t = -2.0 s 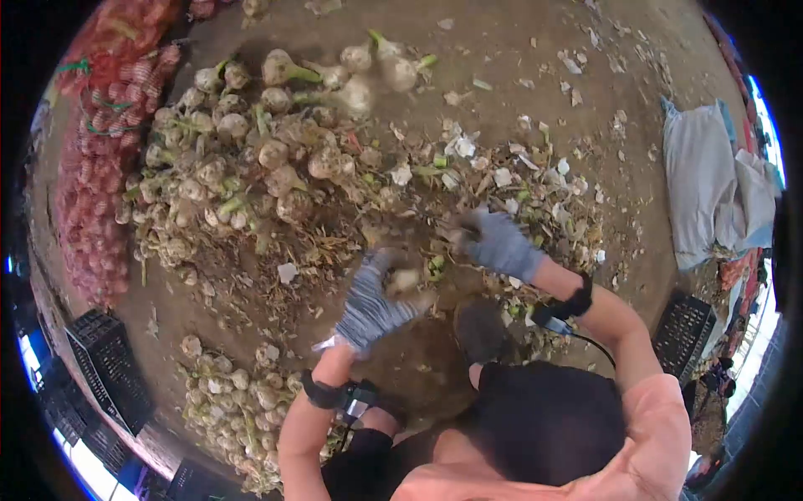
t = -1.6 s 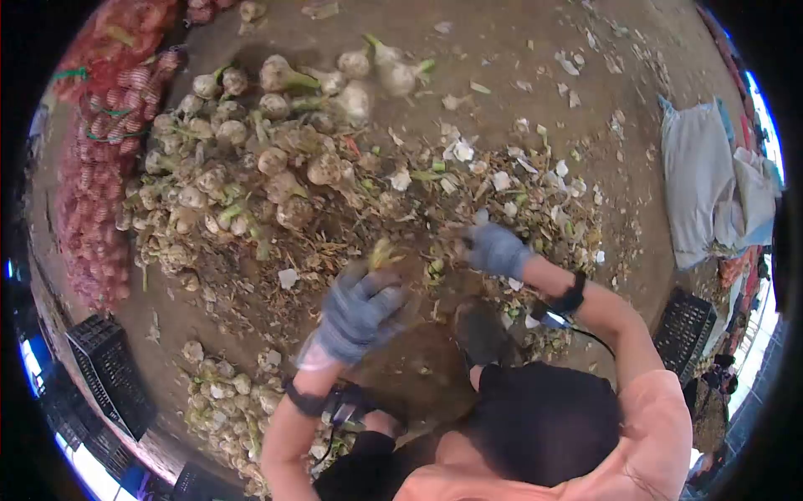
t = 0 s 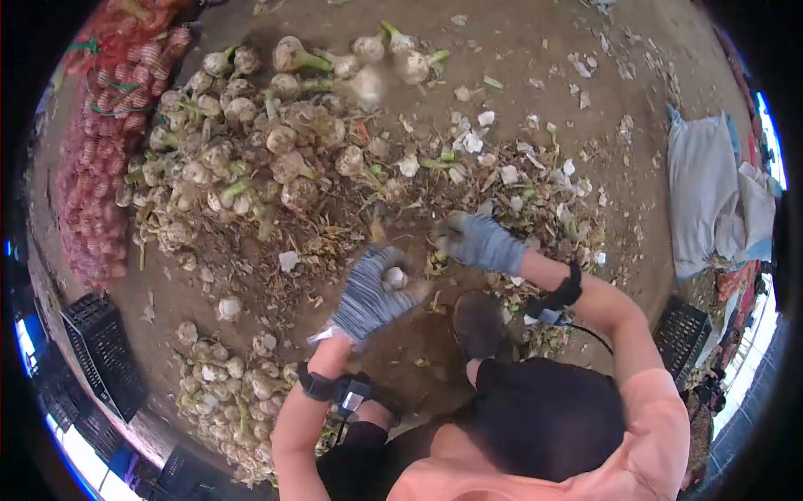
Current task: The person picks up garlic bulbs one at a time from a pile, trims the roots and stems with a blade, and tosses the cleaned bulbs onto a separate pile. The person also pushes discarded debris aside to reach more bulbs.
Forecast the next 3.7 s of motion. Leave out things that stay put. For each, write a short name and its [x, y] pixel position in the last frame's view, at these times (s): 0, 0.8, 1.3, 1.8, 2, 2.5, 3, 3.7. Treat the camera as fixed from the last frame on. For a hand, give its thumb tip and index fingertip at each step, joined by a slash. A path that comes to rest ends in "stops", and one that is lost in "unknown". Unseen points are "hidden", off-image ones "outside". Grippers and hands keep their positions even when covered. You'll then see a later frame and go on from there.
trimming knife: [429, 230] hidden hidden [407, 266] [409, 266] [422, 263] [444, 229] hidden
small dirty garlic bulb: [350, 160] [353, 160] [418, 225] [412, 244] [414, 244] [422, 248] [421, 278] hidden
left hand: [415, 278]/[407, 260] [323, 312]/[312, 289] [422, 239]/[401, 210] [427, 257]/[412, 230] [423, 259]/[404, 229] [447, 270]/[429, 239] [441, 290]/[426, 266] [297, 368]/[280, 335]
right hand: [443, 240]/[440, 227] [350, 163]/[360, 153] [431, 227]/[432, 206] [458, 247]/[453, 230] [463, 242]/[453, 225] [470, 244]/[466, 227] [458, 235]/[460, 220] [411, 74]/[431, 60]

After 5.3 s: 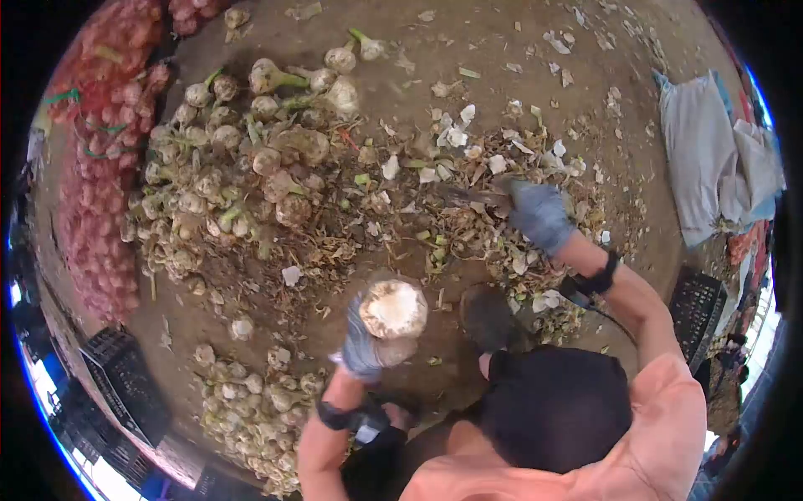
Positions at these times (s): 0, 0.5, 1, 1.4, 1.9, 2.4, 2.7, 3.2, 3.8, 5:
trimming knife: [469, 195] [423, 241] [388, 48] [402, 65] [397, 261] [450, 189] [415, 220] [394, 170] [363, 98] [457, 188]
large garlic bulb with green stem: [393, 309] [411, 283] hidden hidden hidden hidden hidden hidden hidden hidden
small garlic bulb with green stem: [371, 49] [371, 49] [371, 49] [395, 118] [388, 240] [391, 266] [409, 275] hidden hidden hidden
large white garlic bulb with long stem: [343, 95] [343, 95] [343, 95] [343, 95] [343, 95] [343, 95] [343, 95] [343, 95] [372, 149] [394, 293]
left hand: [388, 288]/[404, 271] [438, 303]/[424, 286] [317, 391]/[300, 364] [389, 227]/[344, 179] [394, 244]/[385, 228] [402, 252]/[393, 240] [435, 283]/[416, 262] [330, 379]/[316, 363] [381, 234]/[345, 178] [361, 254]/[398, 254]
right hand: [495, 215]/[488, 199] [435, 247]/[434, 230] [392, 71]/[401, 53] [401, 120]/[401, 110] [441, 249]/[428, 224] [483, 200]/[479, 187] [439, 228]/[436, 213] [426, 171]/[430, 155] [372, 149]/[375, 133] [491, 195]/[489, 184]

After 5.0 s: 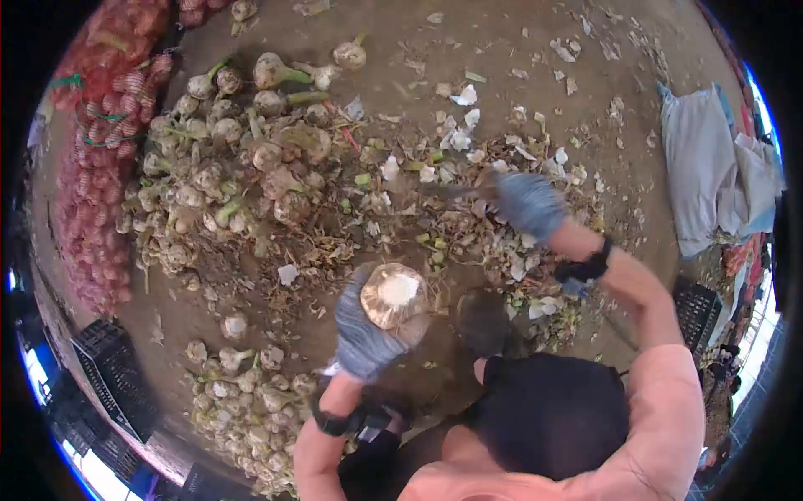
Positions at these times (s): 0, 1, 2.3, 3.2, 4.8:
trimming knife: [459, 192] [312, 113] [375, 264] [418, 192] [436, 201]
brown muddy garlic bulb: [314, 144] [308, 143] [381, 253] [290, 360] hidden
large dirty garlic bulb: [279, 183] [279, 183] [279, 183] [279, 183] [379, 293]
left hand: [361, 255]/[399, 256] [303, 394]/[282, 379] [408, 269]/[394, 252] [325, 373]/[312, 359] [357, 267]/[368, 251]
right hand: [493, 200]/[491, 189] [303, 154]/[321, 128] [426, 234]/[426, 229] [412, 206]/[417, 191] [458, 213]/[458, 203]

